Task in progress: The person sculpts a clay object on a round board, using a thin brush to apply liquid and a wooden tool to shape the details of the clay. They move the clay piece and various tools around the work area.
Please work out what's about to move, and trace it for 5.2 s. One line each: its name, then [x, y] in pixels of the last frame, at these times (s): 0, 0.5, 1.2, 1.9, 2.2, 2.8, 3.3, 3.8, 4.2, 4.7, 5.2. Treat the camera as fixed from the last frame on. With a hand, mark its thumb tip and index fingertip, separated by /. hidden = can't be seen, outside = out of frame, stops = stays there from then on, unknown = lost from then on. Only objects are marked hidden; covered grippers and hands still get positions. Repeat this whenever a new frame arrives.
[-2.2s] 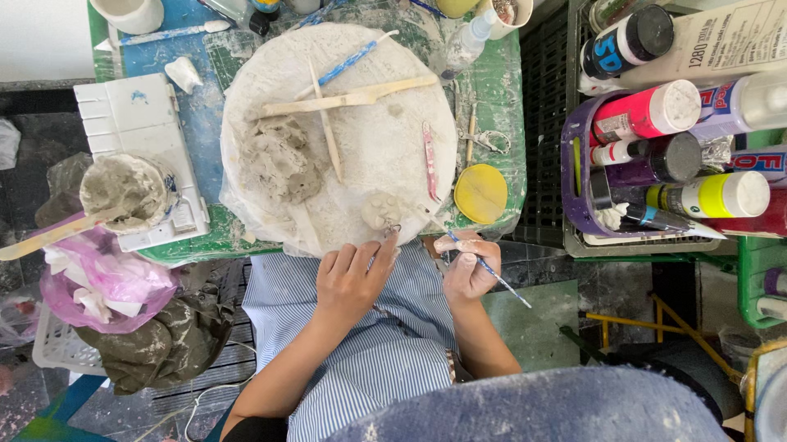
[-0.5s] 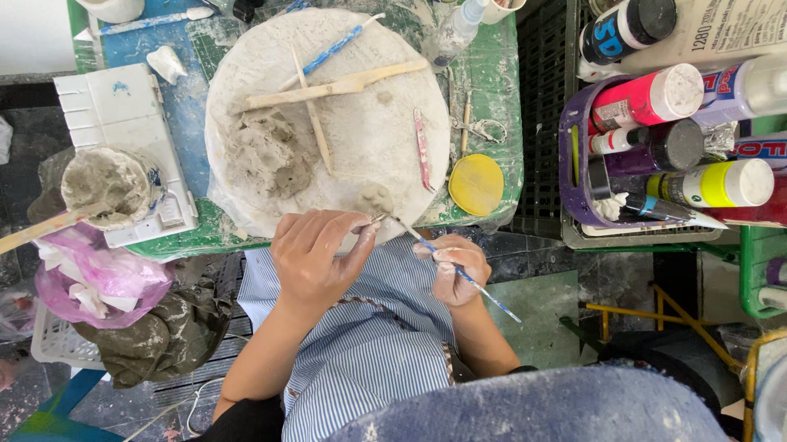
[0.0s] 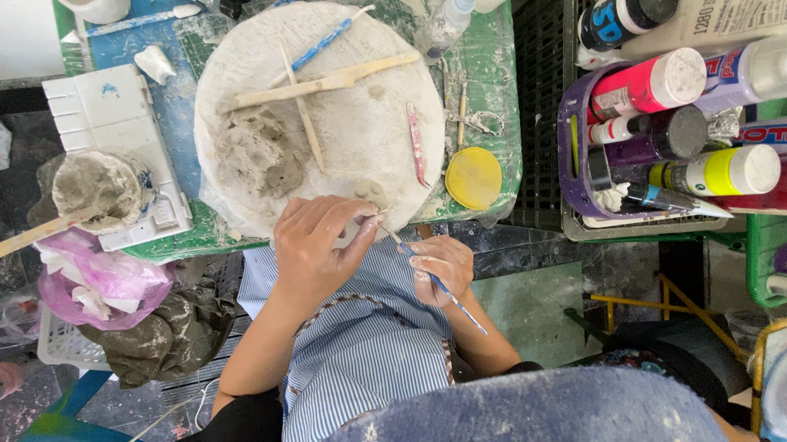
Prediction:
thin blue paintbrush: [435, 280] [442, 279] [479, 244] [476, 208] [478, 220] [470, 241] [464, 250] [474, 235] [485, 209] [478, 189] [446, 169]
left hand: [376, 222]/[369, 210] [382, 226]/[372, 211] [391, 253]/[384, 247] [394, 257]/[384, 251] [393, 257]/[383, 251] [394, 258]/[384, 252] [392, 261]/[383, 253] [391, 257]/[382, 251] [389, 255]/[379, 251] [375, 262]/[361, 252] [366, 258]/[353, 249]
right hand: [416, 259]/[418, 256] [421, 261]/[422, 256] [458, 235]/[465, 228] [443, 203]/[449, 197] [446, 215]/[450, 208] [430, 221]/[437, 218] [430, 229]/[435, 223] [442, 221]/[444, 213] [464, 206]/[467, 197] [454, 189]/[456, 179] [413, 176]/[407, 177]

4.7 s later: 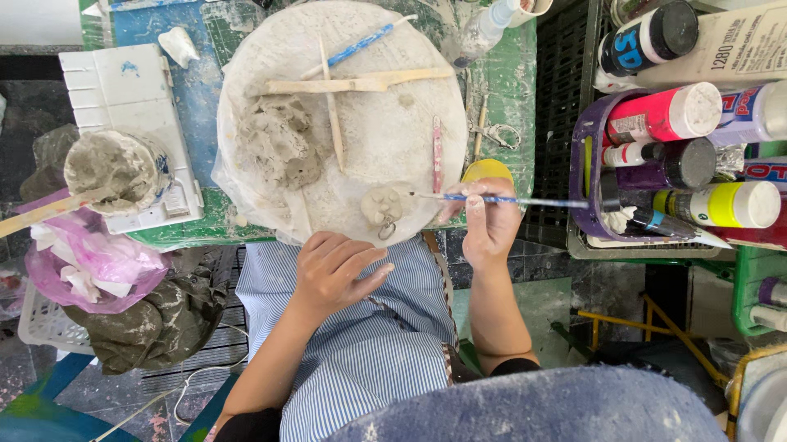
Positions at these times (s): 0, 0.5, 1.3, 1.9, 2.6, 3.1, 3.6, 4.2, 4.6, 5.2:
thin blue paintbrush: [498, 200] [471, 178] [479, 155] [453, 160] [456, 142] [405, 117] [431, 218] [425, 226] [548, 189] [517, 192]
left hand: [389, 265]/[378, 254] [380, 261]/[370, 251] [379, 260]/[368, 249] [379, 260]/[366, 249] [378, 259]/[367, 250] [377, 261]/[366, 250] [374, 263]/[359, 243] [376, 265]/[362, 244] [410, 308]/[409, 288] [345, 245]/[293, 210]
right hand: [474, 198]/[476, 188] [437, 182]/[431, 183] [440, 166]/[432, 166] [412, 183]/[406, 177] [419, 161]/[413, 170] [395, 140]/[390, 154] [413, 221]/[407, 212] [406, 240]/[405, 222] [547, 193]/[524, 173] [490, 175]/[502, 170]

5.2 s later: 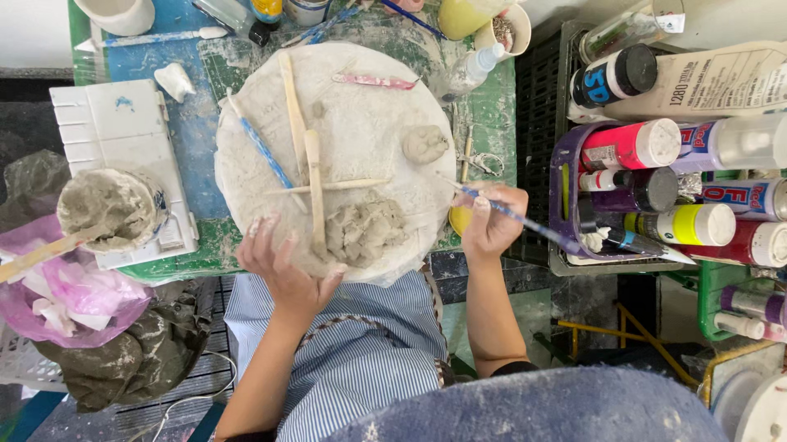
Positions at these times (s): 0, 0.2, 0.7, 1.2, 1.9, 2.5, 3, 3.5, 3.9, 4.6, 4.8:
thin blue paintbrush: [507, 212] [496, 211] [499, 163] [510, 151] [469, 207] [469, 206] [481, 194] [449, 206] [439, 202] stops
left hand: [345, 268]/[294, 236] [340, 263]/[306, 232] [386, 192]/[389, 140] [396, 186]/[399, 135] [366, 195]/[366, 151] [296, 256]/[285, 235] [308, 257]/[295, 238] [320, 267]/[309, 249] [327, 269]/[315, 252] stops
right hand: [481, 197]/[492, 192] [467, 197]/[480, 191] [472, 158]/[475, 154] [482, 146]/[482, 143] [441, 176]/[450, 175] [438, 182]/[449, 183] [456, 175]/[464, 172] [422, 184]/[438, 185] [422, 176]/[437, 185] [424, 170]/[445, 180] [418, 170]/[437, 180]

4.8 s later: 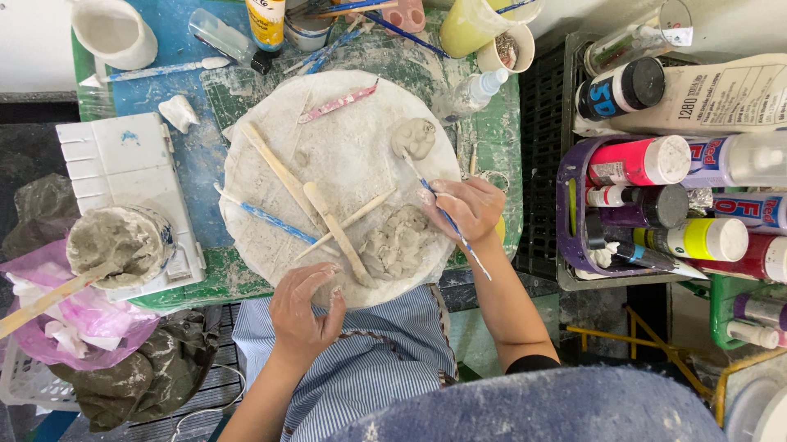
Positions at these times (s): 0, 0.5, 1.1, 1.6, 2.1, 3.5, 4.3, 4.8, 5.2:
thin blue paintbrush: [448, 216] [455, 222] [455, 220] [470, 218] [528, 154] [357, 258] [360, 269] [367, 249] [361, 256]
left hand: [337, 287]/[325, 272] [338, 287]/[325, 271] [338, 287]/[326, 271] [339, 286]/[326, 270] [354, 306]/[350, 289] [306, 266]/[258, 228] [309, 268]/[261, 231] stops
right hand: [423, 189]/[442, 199] [432, 199]/[451, 205] [434, 192]/[450, 202] [448, 199]/[465, 200] [478, 159]/[484, 154] [338, 241]/[333, 227] [343, 254]/[333, 239] [347, 239]/[341, 227] [346, 247]/[336, 235]

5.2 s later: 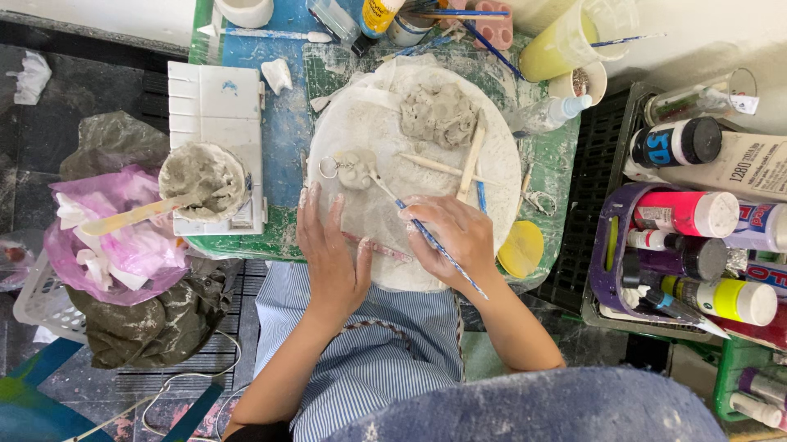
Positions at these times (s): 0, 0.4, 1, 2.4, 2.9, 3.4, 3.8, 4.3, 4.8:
thin blue paintbrush: [428, 236] [428, 230] [434, 235] [464, 231] [454, 200] [454, 200] [460, 195] [493, 253] [493, 294]
left hand: [370, 240]/[336, 196] [368, 240]/[335, 196] [368, 240]/[335, 197] [373, 244]/[336, 200] [374, 246]/[336, 200] [375, 247]/[336, 202] [375, 247]/[336, 202] [374, 260]/[335, 218] [370, 256]/[324, 204]
right hand: [412, 225]/[411, 210] [412, 220]/[409, 206] [413, 224]/[413, 208] [444, 217]/[437, 208] [433, 196]/[440, 185] [436, 201]/[439, 189] [439, 196]/[441, 184] [482, 248]/[478, 240] [481, 288]/[482, 273]

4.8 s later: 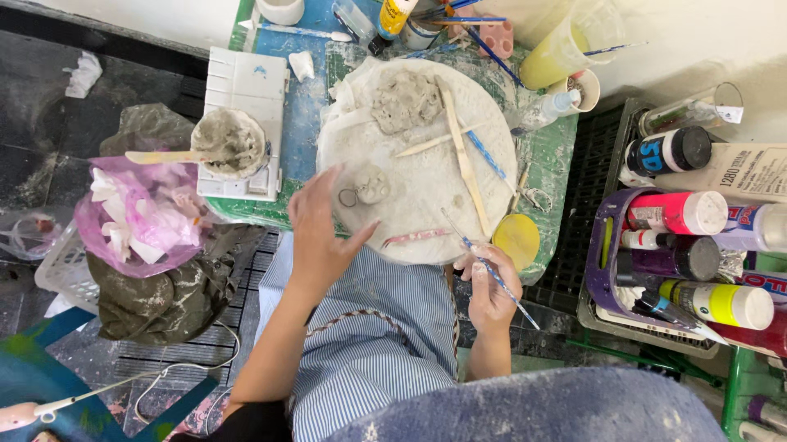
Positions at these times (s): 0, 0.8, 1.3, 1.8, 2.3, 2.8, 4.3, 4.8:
thin blue paintbrush: [491, 270] [499, 283] [497, 263] [485, 296] [473, 287] [475, 290] [470, 293] [478, 295]
left hand: [375, 225]/[337, 169] [380, 219]/[344, 163] [390, 245]/[365, 194] [409, 254]/[401, 224] [406, 250]/[398, 227] [407, 250]/[399, 227] [409, 256]/[395, 217] [406, 255]/[393, 222]
right hand: [479, 265]/[481, 249] [486, 275]/[484, 262] [487, 259]/[485, 250] [463, 276]/[464, 273] [448, 267]/[450, 257] [454, 272]/[453, 261] [447, 269]/[449, 264] [453, 273]/[456, 267]

